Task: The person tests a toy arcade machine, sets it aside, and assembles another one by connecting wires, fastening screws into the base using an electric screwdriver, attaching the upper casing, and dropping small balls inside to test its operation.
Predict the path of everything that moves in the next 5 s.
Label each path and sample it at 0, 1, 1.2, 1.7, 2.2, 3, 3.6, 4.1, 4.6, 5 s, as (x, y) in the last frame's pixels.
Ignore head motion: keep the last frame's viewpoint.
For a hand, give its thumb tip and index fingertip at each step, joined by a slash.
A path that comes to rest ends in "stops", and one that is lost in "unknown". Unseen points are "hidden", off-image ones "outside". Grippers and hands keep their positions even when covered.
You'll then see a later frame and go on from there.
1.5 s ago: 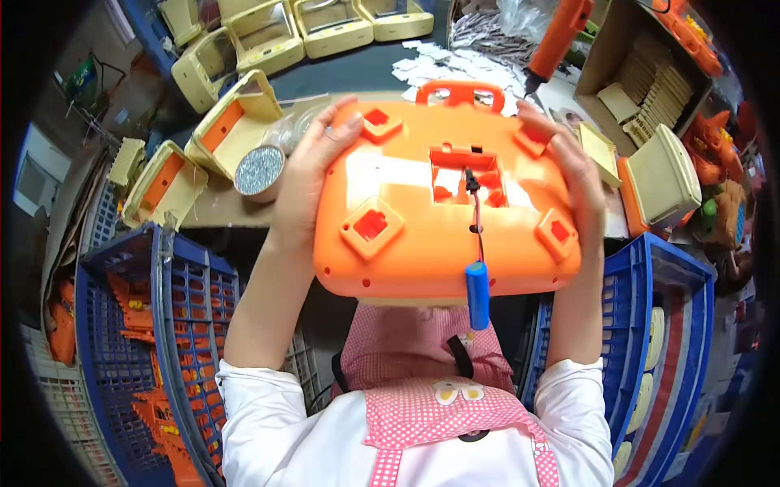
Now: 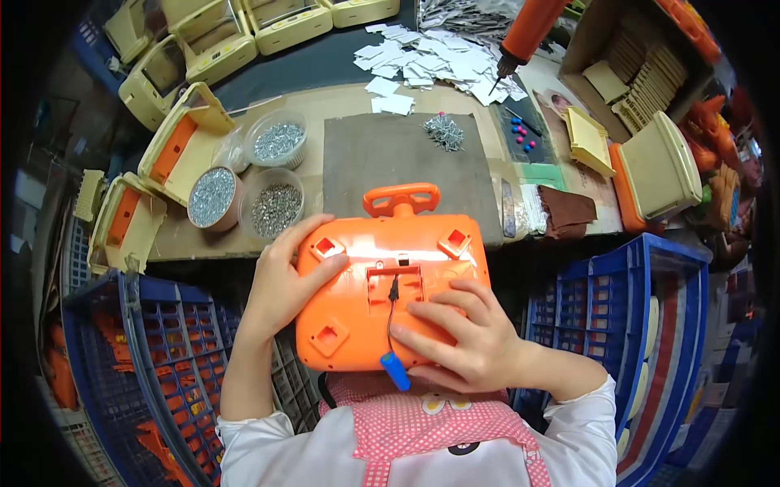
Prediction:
orange and cream toy arcade machine: (392, 290) (378, 287) (378, 287) (378, 287) (378, 287) (378, 288) (378, 288) (378, 288) (378, 288) (371, 287)
blue battery pack with wire: (395, 371) (375, 359) stops
left hand: (340, 261)/(326, 223) (293, 208)/(288, 197) (272, 130)/(269, 121) (273, 127)/(273, 125) (278, 148)/(285, 143) (293, 214)/(298, 214) (291, 218)/(290, 214) (262, 302)/(266, 289) (311, 375)/(302, 362) (299, 363)/(279, 295)
right hand: (415, 369)/(402, 329) (450, 117)/(455, 117) (452, 109)/(455, 106) (450, 144)/(449, 140) (456, 183)/(459, 186) (447, 211)/(442, 210) (470, 216)/(466, 208) (462, 353)/(461, 347) (454, 350)/(478, 345) (528, 221)/(536, 169)

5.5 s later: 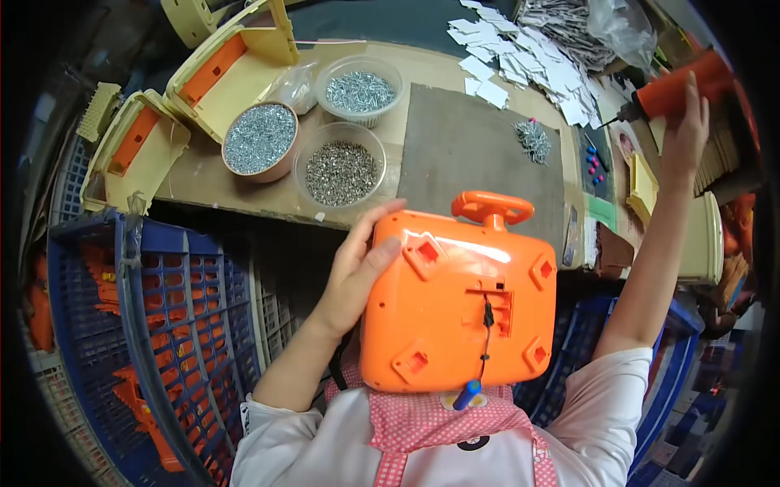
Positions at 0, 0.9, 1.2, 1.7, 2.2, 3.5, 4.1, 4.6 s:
orange and cream toy arcade machine: (461, 301) (467, 319) (466, 324) (465, 326) (457, 308) (463, 300) (475, 311) (459, 287)
orange electric screwdriver: (676, 90) (562, 139) (481, 135) (475, 135) (680, 196) (697, 228) (686, 397) (679, 402)
blue battery pack with wire: (467, 396) (467, 396) (467, 396) (467, 396) (467, 396) (467, 396) (447, 381) (432, 370)
left hand: (394, 240)/(401, 207) (435, 262)/(440, 226) (441, 267)/(447, 220) (442, 263)/(436, 206) (410, 222)/(409, 180) (487, 374)/(500, 315) (489, 396)/(533, 379) (513, 383)/(543, 345)
right hand: (692, 82)/(681, 70) (715, 211)/(554, 61) (678, 321)/(576, 111) (676, 284)/(567, 110) (724, 223)/(668, 160) (749, 242)/(695, 163) (713, 419)/(692, 324) (679, 442)/(656, 330)

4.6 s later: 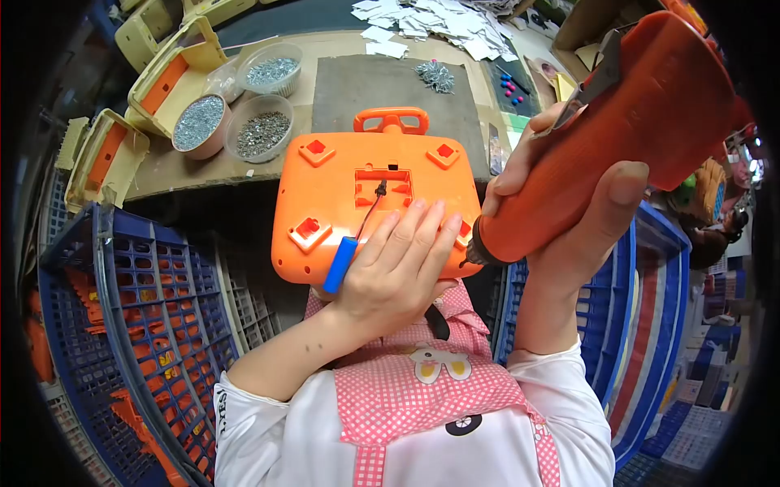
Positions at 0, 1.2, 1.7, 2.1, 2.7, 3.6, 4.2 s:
orange and cream toy arcade machine: (378, 207) (346, 223) (336, 210) (338, 210) (372, 215) (385, 201) (373, 206)
orange electric screwdriver: (600, 146) (411, 94) (356, 145) (321, 204) (586, 24) outside outside
blue battery pack with wire: (340, 264) (351, 259) (351, 259) (367, 262) (392, 266) (372, 274) (465, 239)
left hand: (443, 278)/(450, 216) (338, 290)/(284, 184) (374, 294)/(280, 196) (375, 289)/(281, 194) (352, 287)/(282, 204) (374, 192)/(386, 179) (370, 205)/(382, 191)
right hand: (647, 187)/(533, 117) (578, 40)/(315, 26) (515, 65)/(265, 69) (549, 286)/(250, 124) (650, 6)/outside (405, 284)/(383, 240) (448, 239)/(443, 206)

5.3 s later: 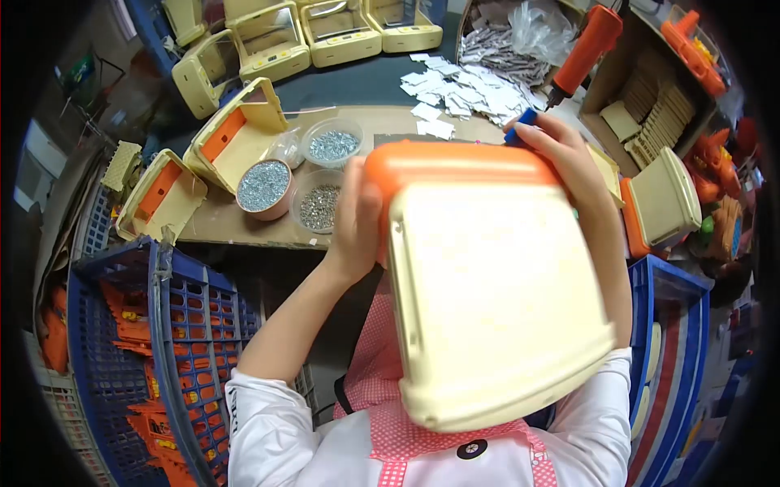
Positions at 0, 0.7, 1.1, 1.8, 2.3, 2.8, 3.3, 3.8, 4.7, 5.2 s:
orange and cream toy arcade machine: (490, 278) (462, 171) (459, 166) (461, 163) (459, 161) stops
left hand: (365, 191)/(389, 163) (382, 166)/(392, 167) (427, 252)/(382, 191) (429, 247)/(382, 196) (486, 207)/(423, 128) (466, 188)/(434, 129) (461, 186)/(412, 123) (465, 255)/(492, 209) (418, 234)/(384, 188) (422, 231)/(387, 188)
right hand: (516, 128)/(506, 129) (503, 119)/(490, 104) (539, 97)/(508, 86) (518, 108)/(524, 74) (537, 90)/(517, 78) (538, 91)/(522, 79) (539, 92)/(525, 78) (544, 91)/(518, 78) (623, 168)/(612, 162) (533, 152)/(541, 154)

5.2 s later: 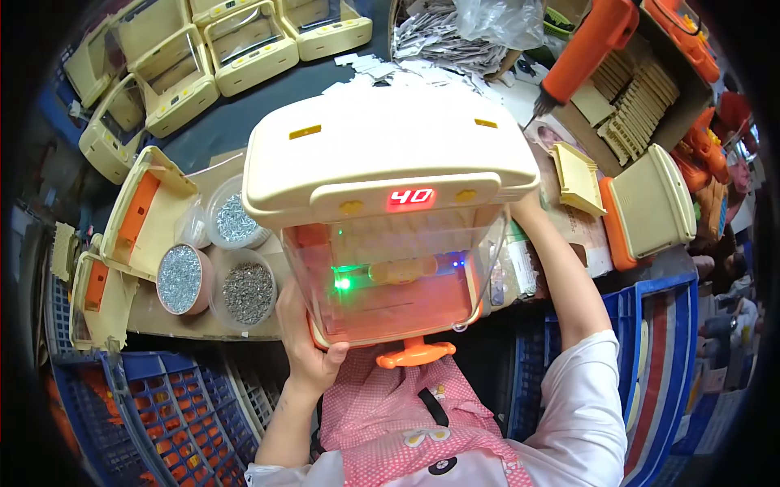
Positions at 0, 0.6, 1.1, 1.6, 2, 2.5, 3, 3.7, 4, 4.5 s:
handful of small blue and pink balls: hidden hidden (410, 407) (428, 412) (422, 403) (419, 403) (392, 406) (424, 415) (421, 413) (388, 407)
small blue ball: hidden hidden hidden hidden hidden (440, 397) (463, 332) (454, 317) stops
small blue ball: hidden hidden hidden hidden hidden hidden hidden (440, 393) (442, 390) (463, 322)
left hand: (348, 347)/(301, 280) (366, 400)/(391, 372) (406, 378)/(430, 365) (418, 388)/(437, 367) (417, 383)/(441, 360) (408, 386)/(432, 364) (384, 379)/(414, 362) (424, 389)/(446, 363) (419, 386)/(443, 360) (387, 379)/(416, 363)
right hand: (494, 167)/(504, 167) (517, 181)/(519, 200) (402, 391)/(411, 391) (435, 403)/(435, 398) (431, 392)/(434, 384) (431, 392)/(437, 383) (453, 327)/(469, 323) (442, 395)/(442, 385) (437, 388)/(440, 380) (450, 331)/(476, 321)

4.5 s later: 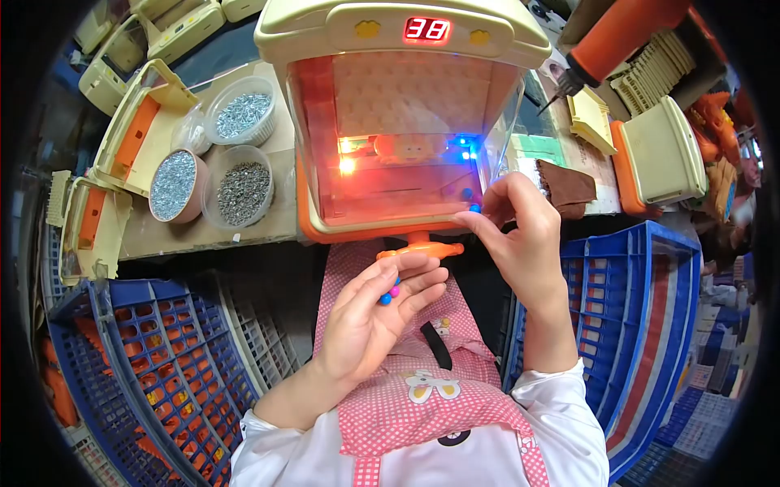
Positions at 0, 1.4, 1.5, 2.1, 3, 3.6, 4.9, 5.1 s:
handful of small blue and pink balls: (390, 291) (359, 266) (356, 268) (365, 264) (429, 302) (400, 301) (393, 289) (397, 288)
left hand: (389, 267)/(423, 253) (361, 261)/(375, 237) (357, 263)/(373, 240) (355, 254)/(377, 235) (421, 277)/(456, 261) (397, 275)/(430, 261) (396, 282)/(422, 269) (400, 282)/(426, 269)
right hand: (460, 219)/(490, 206) (458, 289)/(455, 278) (477, 264)/(486, 236) (482, 203)/(485, 171) (436, 302)/(441, 290) (469, 218)/(483, 208) (491, 244)/(492, 235) (471, 298)/(483, 295)

